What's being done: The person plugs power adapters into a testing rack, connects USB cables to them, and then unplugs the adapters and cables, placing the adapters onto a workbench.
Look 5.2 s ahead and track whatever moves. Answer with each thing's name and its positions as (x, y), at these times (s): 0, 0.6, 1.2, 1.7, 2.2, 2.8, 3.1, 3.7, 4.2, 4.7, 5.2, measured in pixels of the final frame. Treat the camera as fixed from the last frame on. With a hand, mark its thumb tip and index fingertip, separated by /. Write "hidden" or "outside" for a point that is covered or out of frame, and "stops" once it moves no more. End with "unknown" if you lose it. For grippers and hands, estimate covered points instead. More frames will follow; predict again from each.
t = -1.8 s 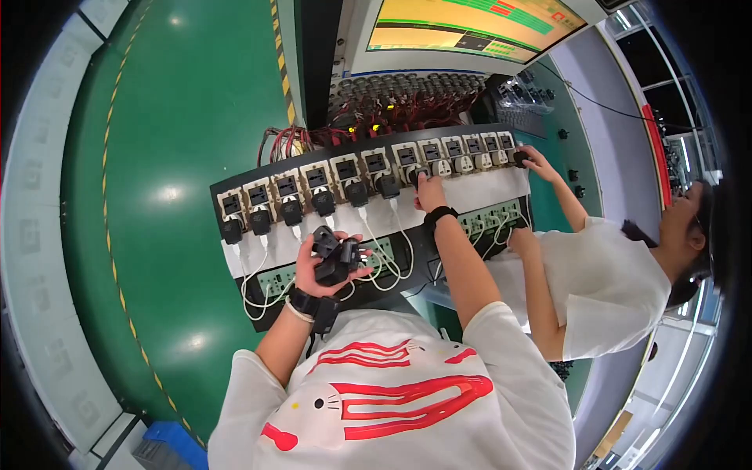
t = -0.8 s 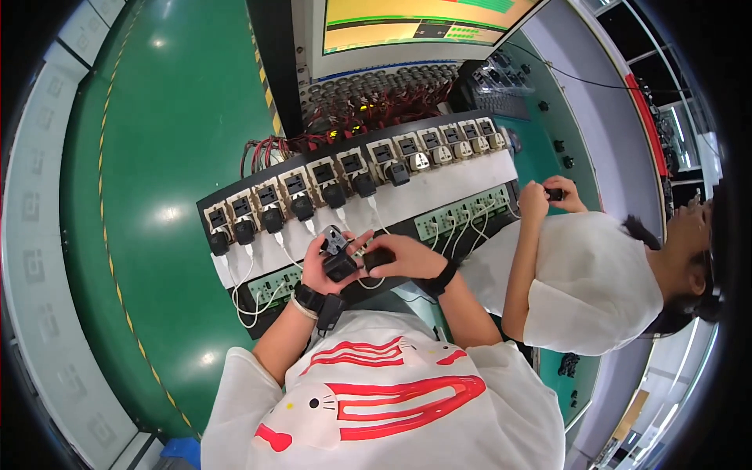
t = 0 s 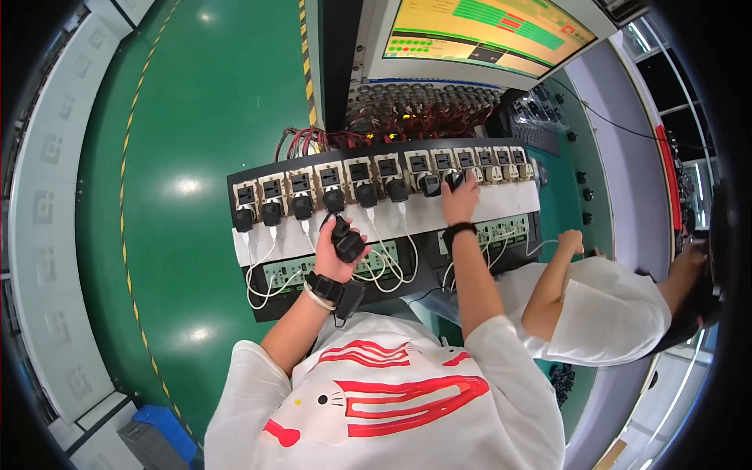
black power adapter: (349, 247) (463, 196) (476, 175) (481, 179) stops
black power adapter: (340, 227) (349, 222) (359, 229) (386, 241) (418, 252) (486, 197) (512, 188) (497, 178) stops
white USB cable: hidden hidden (458, 262) (458, 262) (458, 262) (458, 262) (458, 262) (458, 262) (459, 260) (518, 280) (432, 208)
left hand: (333, 219)/(351, 221) (338, 212)/(356, 217) (359, 235)/(365, 226) (380, 252)/(374, 225) (400, 247)/(397, 239) (406, 239)/(408, 253) (381, 249)/(383, 259) (375, 252)/(376, 259) (378, 227)/(379, 234) (430, 183)/(427, 171) (427, 185)/(425, 173)
right hand: (447, 185)/(468, 174) (452, 206)/(463, 191) (472, 177)/(489, 167) (386, 252)/(386, 219) (419, 236)/(409, 230) (474, 207)/(485, 196) (502, 184)/(514, 183) (492, 181)/(505, 175) (441, 272)/(451, 259) (500, 270)/(499, 265) (426, 203)/(420, 209)

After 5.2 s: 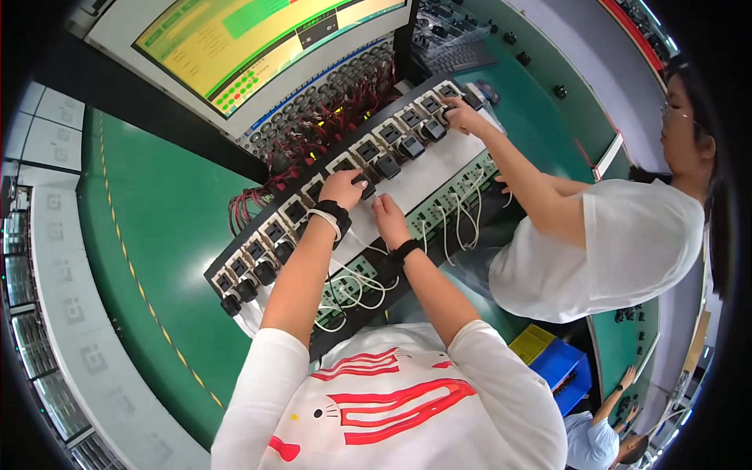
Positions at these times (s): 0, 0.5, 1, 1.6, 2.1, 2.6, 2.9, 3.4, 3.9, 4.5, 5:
white USB cable: (380, 204) (374, 204) (384, 241) stops
white USB cable: (447, 237) (447, 237) (437, 215) (400, 262) (380, 261) (399, 195) (394, 186) (398, 188) (393, 190) (393, 183) (407, 212)
left hand: (365, 183)/(360, 171) (361, 186)/(358, 174) (362, 184)/(358, 173) (386, 164)/(380, 151) (386, 166)/(381, 152) (386, 168)/(383, 153) (384, 169)/(381, 156) (384, 171)/(380, 157) (385, 171)/(381, 157) (383, 171)/(381, 158) (384, 163)/(381, 146)
right hand: (375, 200)/(374, 208) (369, 202)/(372, 209) (428, 215)/(439, 206) (428, 271)/(418, 258) (404, 261)/(405, 256) (399, 183)/(395, 196) (392, 184)/(390, 195) (400, 185)/(395, 191) (397, 187)/(393, 195) (389, 179)/(386, 191) (444, 232)/(449, 219)

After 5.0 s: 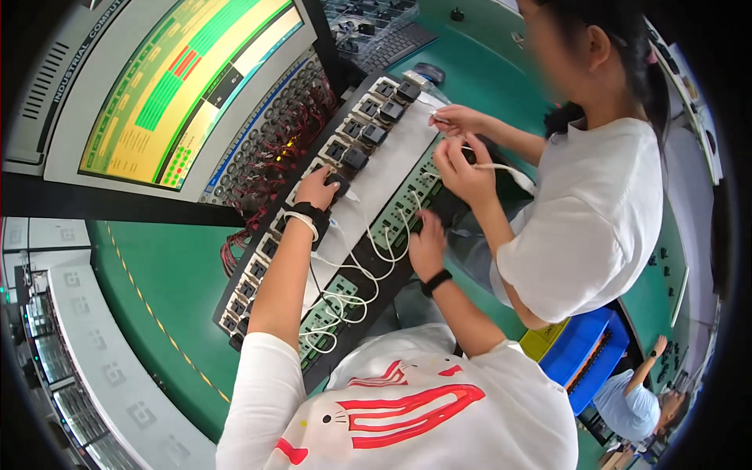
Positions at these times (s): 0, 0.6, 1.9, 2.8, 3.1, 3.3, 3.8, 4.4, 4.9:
black power adapter: hidden hidden hidden (299, 242) (301, 265) hidden hidden hidden (307, 272)
white USB cable: (417, 215) (397, 250) (371, 178) (381, 194) stops
left hand: (337, 181)/(332, 165) (357, 158)/(354, 146) (362, 162)/(359, 152) (333, 360)/(332, 349) (328, 341)/(314, 325) (347, 343)/(342, 316) (341, 339)/(333, 306) (232, 310)/(221, 296) (293, 265)/(295, 253)
right hand: (413, 233)/(415, 218) (377, 244)/(382, 239) (374, 176)/(373, 187) (313, 251)/(312, 223) (310, 279)/(311, 249) (346, 339)/(344, 331) (338, 337)/(340, 326) (346, 294)/(351, 301) (344, 310)/(347, 306)

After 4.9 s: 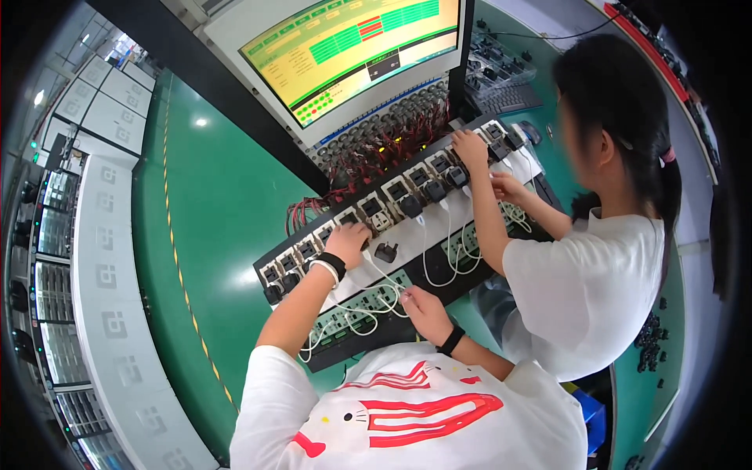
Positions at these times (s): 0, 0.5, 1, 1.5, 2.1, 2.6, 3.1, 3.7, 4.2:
black power adapter: (333, 256) (333, 256) (333, 256) (333, 256) (330, 257) (346, 286) (363, 320) (245, 281) (361, 251)
white USB cable: (385, 276) (374, 321) (377, 316) (373, 321) (392, 303) hidden hidden hidden hidden
white USB cable: (358, 285) (358, 285) (358, 285) (358, 285) (358, 285) (358, 285) (373, 319) (396, 320) (392, 310)
left hand: (364, 245)/(370, 235) (370, 311)/(372, 297) (368, 346)/(355, 335) (357, 366)/(344, 350) (327, 274)/(328, 258) (335, 258)/(346, 250) (356, 321)/(354, 308) (263, 293)/(256, 280) (355, 263)/(354, 244)
right hand: (402, 299)/(404, 297) (376, 308)/(378, 307) (366, 341)/(365, 343) (356, 358)/(352, 359) (396, 307)/(398, 317) (414, 285)/(421, 267) (359, 322)/(361, 317) (387, 330)/(391, 333) (383, 317)/(389, 319)

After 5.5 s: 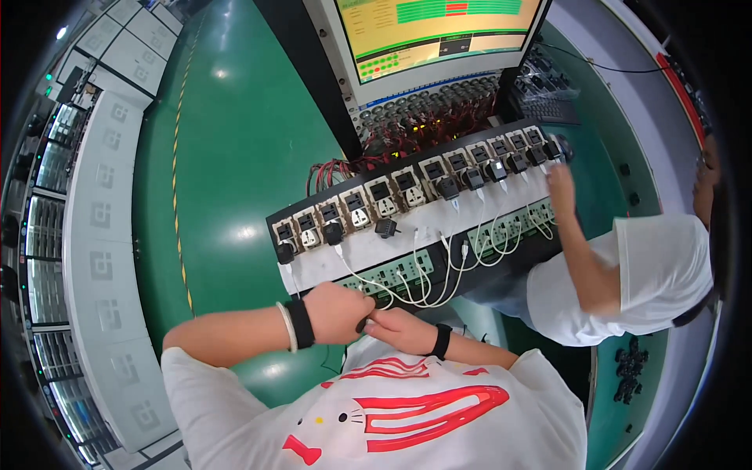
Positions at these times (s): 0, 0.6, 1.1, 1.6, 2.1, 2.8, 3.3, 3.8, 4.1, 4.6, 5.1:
black power adapter: (362, 324) (383, 264) (395, 228) (386, 229) stops
black power adapter: (286, 253) (286, 253) (286, 253) (287, 252) hidden hidden hidden hidden (274, 330) hidden hidden
black power adapter: (334, 234) (334, 234) (334, 234) (334, 234) (334, 234) (334, 234) (334, 234) (334, 234) (334, 234) (334, 234) (324, 278)
white USB cable: (378, 303) (417, 286) (392, 287) hidden hidden hidden hidden hidden hidden hidden hidden
white USB cable: (298, 301) (298, 301) (298, 301) (298, 301) (366, 317) (338, 324) (341, 332) (337, 333) (344, 331) (345, 331) (338, 328)
left hand: (357, 329)/(356, 315) (300, 253)/(295, 242) (394, 234)/(395, 220) (282, 260)/(292, 249) (360, 320)/(361, 306) (341, 355)/(336, 338) (334, 361)/(334, 345) (329, 356)/(330, 341) (285, 345)/(299, 331) (361, 257)/(369, 247) (336, 267)/(345, 259)
right hand: (365, 330)/(360, 323) (410, 288)/(407, 294) (395, 285)/(392, 295) (391, 301)/(397, 267) (360, 315)/(361, 315) (343, 342)/(347, 345) (339, 349)/(342, 352) (335, 346)/(334, 348) (356, 327)/(363, 332) (359, 316)/(358, 318) (351, 286)/(354, 269)

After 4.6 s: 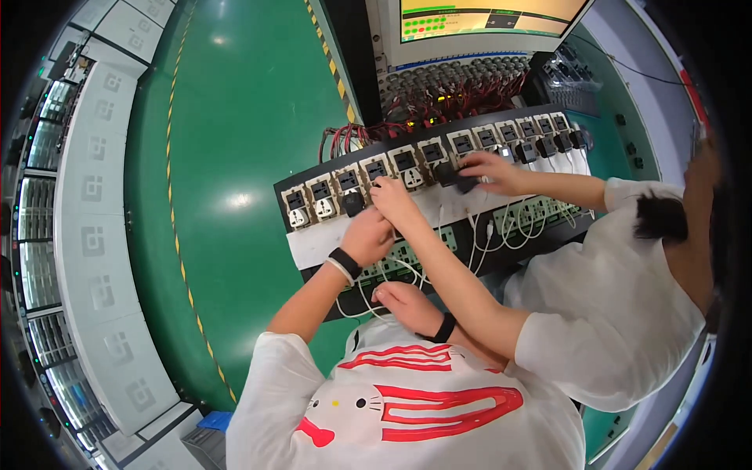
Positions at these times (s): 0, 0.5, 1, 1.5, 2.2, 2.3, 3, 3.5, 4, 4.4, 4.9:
black power adapter: (414, 203) (414, 203) (414, 203) (403, 241) (414, 239) (414, 239) (442, 249) (495, 337) (587, 325) (626, 220) (646, 176)
black power adapter: (354, 204) (342, 256) (330, 313) (281, 238) (294, 226) (296, 224) (295, 228) hidden hidden hidden hidden
white USB cable: (362, 313) (354, 309) (346, 306) (339, 303) (339, 303) (339, 303) hidden hidden hidden hidden hidden
white USB cable: (376, 253) (373, 253) (367, 287) (387, 295) (387, 295) (387, 295) hidden hidden hidden hidden hidden
left hand: (380, 231)/(390, 221) (356, 243)/(365, 234) (322, 310)/(318, 301) (290, 239)/(282, 226) (299, 238)/(294, 214) (301, 238)/(298, 212) (318, 276)/(310, 258) (479, 319)/(483, 320) (588, 308)/(586, 315) (628, 209)/(626, 215) (617, 225)/(612, 222)
right hand: (380, 297)/(378, 299) (373, 264)/(375, 246) (347, 307)/(355, 312) (405, 254)/(408, 238) (419, 252)/(421, 229) (419, 252)/(421, 230) (430, 251)/(447, 240) (478, 341)/(486, 323) (556, 371)/(551, 369) (589, 354)/(587, 352) (615, 319)/(621, 318)

